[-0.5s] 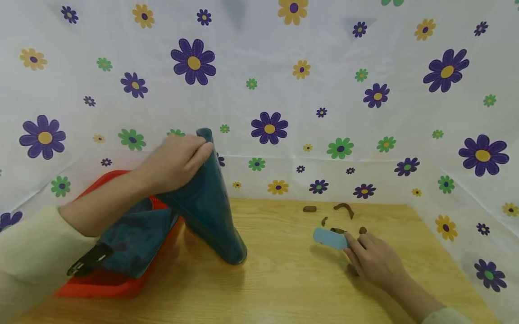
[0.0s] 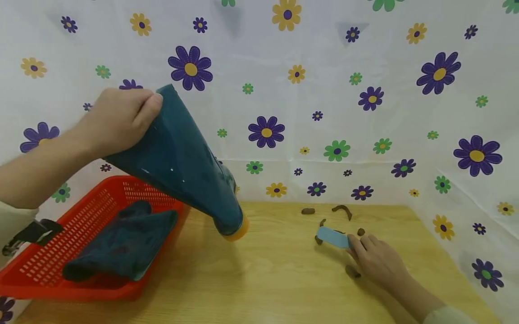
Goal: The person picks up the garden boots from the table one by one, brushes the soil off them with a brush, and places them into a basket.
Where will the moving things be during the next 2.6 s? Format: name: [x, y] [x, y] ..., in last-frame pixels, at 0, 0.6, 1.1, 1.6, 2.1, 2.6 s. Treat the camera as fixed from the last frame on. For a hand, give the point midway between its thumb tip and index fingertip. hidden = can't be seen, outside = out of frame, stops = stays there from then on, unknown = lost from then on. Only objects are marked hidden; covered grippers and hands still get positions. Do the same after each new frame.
teal rubber boot with yellow sole: [188, 167] [82, 150] [82, 177] [81, 201] [119, 225] hidden
left hand: [153, 114] [59, 99] unknown

